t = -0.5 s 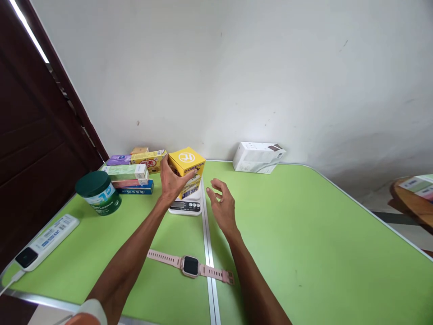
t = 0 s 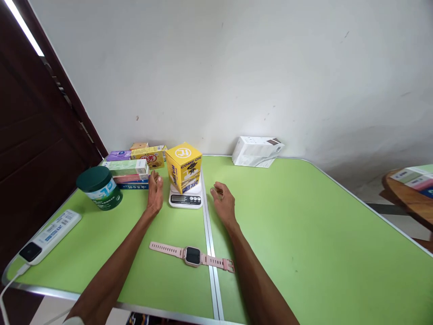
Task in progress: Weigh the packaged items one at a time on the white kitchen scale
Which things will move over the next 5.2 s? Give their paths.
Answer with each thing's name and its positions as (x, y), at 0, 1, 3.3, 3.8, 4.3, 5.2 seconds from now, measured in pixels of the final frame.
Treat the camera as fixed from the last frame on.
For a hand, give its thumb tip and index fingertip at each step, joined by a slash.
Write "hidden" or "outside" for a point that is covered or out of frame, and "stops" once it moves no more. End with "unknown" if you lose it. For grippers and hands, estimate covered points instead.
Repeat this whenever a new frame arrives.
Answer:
dark green lidded tub: (100, 188) (100, 188) (100, 188) (100, 188) (99, 190) (188, 168)
left hand: (160, 177)/(155, 168) (170, 178)/(156, 162) (256, 182)/(233, 176) (139, 167)/(114, 156) unknown
right hand: (211, 189)/(212, 185) (180, 187)/(211, 165) (267, 185)/(264, 182) (149, 179)/(148, 177) (101, 197)/(112, 183) (184, 179)/(194, 165)

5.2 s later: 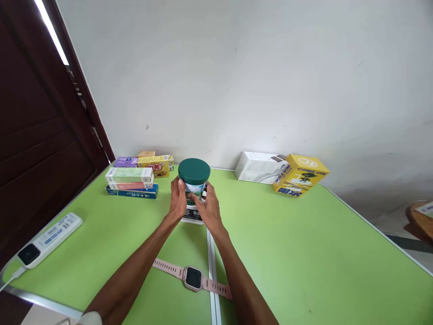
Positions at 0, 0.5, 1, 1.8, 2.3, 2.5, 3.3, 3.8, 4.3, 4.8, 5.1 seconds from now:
dark green lidded tub: (194, 181) (194, 180) (192, 180) (192, 180) (192, 180) (192, 176) (285, 203) (307, 194) stops
left hand: (178, 180)/(184, 178) (179, 177)/(185, 176) (163, 188)/(168, 186) (163, 189)/(170, 188) (174, 188)/(168, 175) (197, 187)/(183, 169) (291, 219)/(273, 188) (300, 223)/(287, 202) (303, 260)/(283, 227) (127, 181)/(107, 174) (117, 181)/(105, 178)
right hand: (189, 192)/(200, 178) (192, 191)/(204, 177) (216, 201)/(222, 195) (216, 203)/(219, 197) (212, 195)/(226, 183) (187, 191)/(207, 173) (272, 210)/(293, 201) (295, 204)/(311, 202) (293, 218)/(293, 216) (241, 209)/(247, 203) (146, 187)/(157, 175)

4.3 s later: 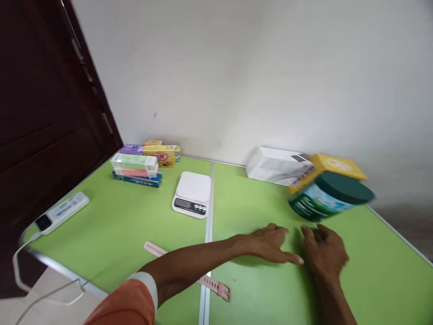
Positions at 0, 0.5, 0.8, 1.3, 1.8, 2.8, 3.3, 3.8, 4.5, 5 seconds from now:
light green toothpaste box: (135, 162) (135, 162) (135, 164) (143, 161) (191, 185) (190, 184) (195, 183) (259, 202) (271, 186) (271, 188)
left hand: (305, 268)/(289, 231) (127, 168)/(109, 160) (119, 167)/(110, 163) (122, 170)/(118, 159) (171, 196)/(167, 180) (164, 191)/(163, 180) (177, 196)/(173, 177) (250, 218)/(234, 193) (262, 201)/(248, 180) (265, 205)/(245, 181)
right hand: (303, 223)/(304, 220) (242, 207)/(251, 201) (145, 175)/(159, 164) (149, 169)/(166, 160) (203, 195)/(214, 187) (212, 197)/(216, 192) (216, 196)/(221, 185) (278, 209)/(289, 205) (285, 200)/(303, 194) (280, 199)/(307, 200)

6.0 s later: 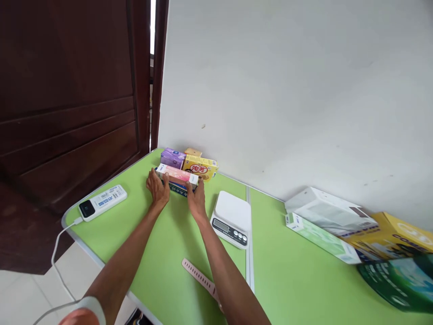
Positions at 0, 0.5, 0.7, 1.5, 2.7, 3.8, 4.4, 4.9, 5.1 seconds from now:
pink toothpaste box: (178, 174) (209, 180) (239, 205) (237, 209) (258, 208) (329, 230) stops
left hand: (166, 174)/(153, 169) (191, 188)/(182, 174) (217, 209)/(209, 191) (211, 204)/(205, 195) (242, 219)/(229, 194) (350, 267)/(315, 216) (253, 215)/(235, 182) (173, 173)/(158, 165) (161, 172)/(149, 166)
right hand: (189, 181)/(200, 176) (223, 190)/(239, 185) (258, 214)/(270, 210) (281, 240)/(278, 234) (294, 241)/(296, 223) (344, 262)/(359, 266) (297, 227)/(322, 229) (309, 230)/(310, 225) (219, 200)/(222, 190)

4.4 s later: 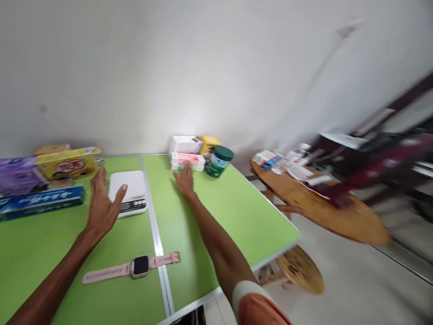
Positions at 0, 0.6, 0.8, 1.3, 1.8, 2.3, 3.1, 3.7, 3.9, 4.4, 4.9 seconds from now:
blue toothpaste box: (41, 201) (41, 201) (41, 201) (36, 208) (108, 179) (123, 185) (123, 185) (134, 177) (164, 165) (190, 152) (190, 154)
left hand: (127, 186)/(104, 165) (17, 199)/outside outside outside (75, 192)/(71, 183) (84, 194)/(79, 186) (79, 193)/(77, 186) (111, 189)/(100, 174) (148, 172)/(134, 161) (182, 154)/(167, 147) (184, 161)/(164, 150)
right hand: (173, 170)/(186, 162) (173, 169)/(178, 164) (91, 193)/(100, 179) (53, 202)/(88, 188) (130, 174)/(146, 163) (162, 181)/(165, 177) (164, 183)/(166, 178) (161, 180)/(162, 168) (186, 168)/(189, 160) (199, 150)/(210, 150) (191, 162)/(202, 158)

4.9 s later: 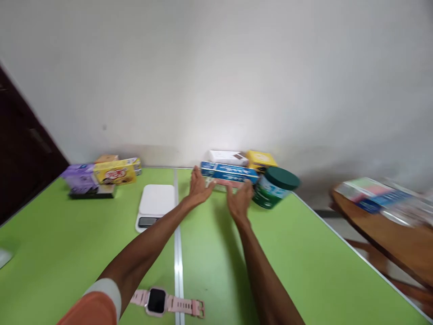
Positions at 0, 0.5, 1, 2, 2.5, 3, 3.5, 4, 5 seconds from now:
slim black and white box: (93, 192) (93, 192) (100, 195) (146, 197) (154, 198) (154, 198) (154, 198) (153, 196) (228, 164)
left hand: (219, 182)/(198, 166) (95, 180)/(68, 173) (77, 183)/(72, 183) (126, 195)/(124, 182) (119, 195)/(123, 190) (119, 194)/(122, 188) (120, 192)/(128, 189) (134, 199)/(133, 185) (214, 165)/(199, 153)
right hand: (229, 183)/(245, 179) (135, 195)/(141, 182) (110, 199)/(119, 184) (162, 201)/(170, 184) (186, 202)/(190, 195) (189, 204)/(189, 198) (190, 202)/(188, 197) (175, 203)/(175, 192) (243, 170)/(245, 162)

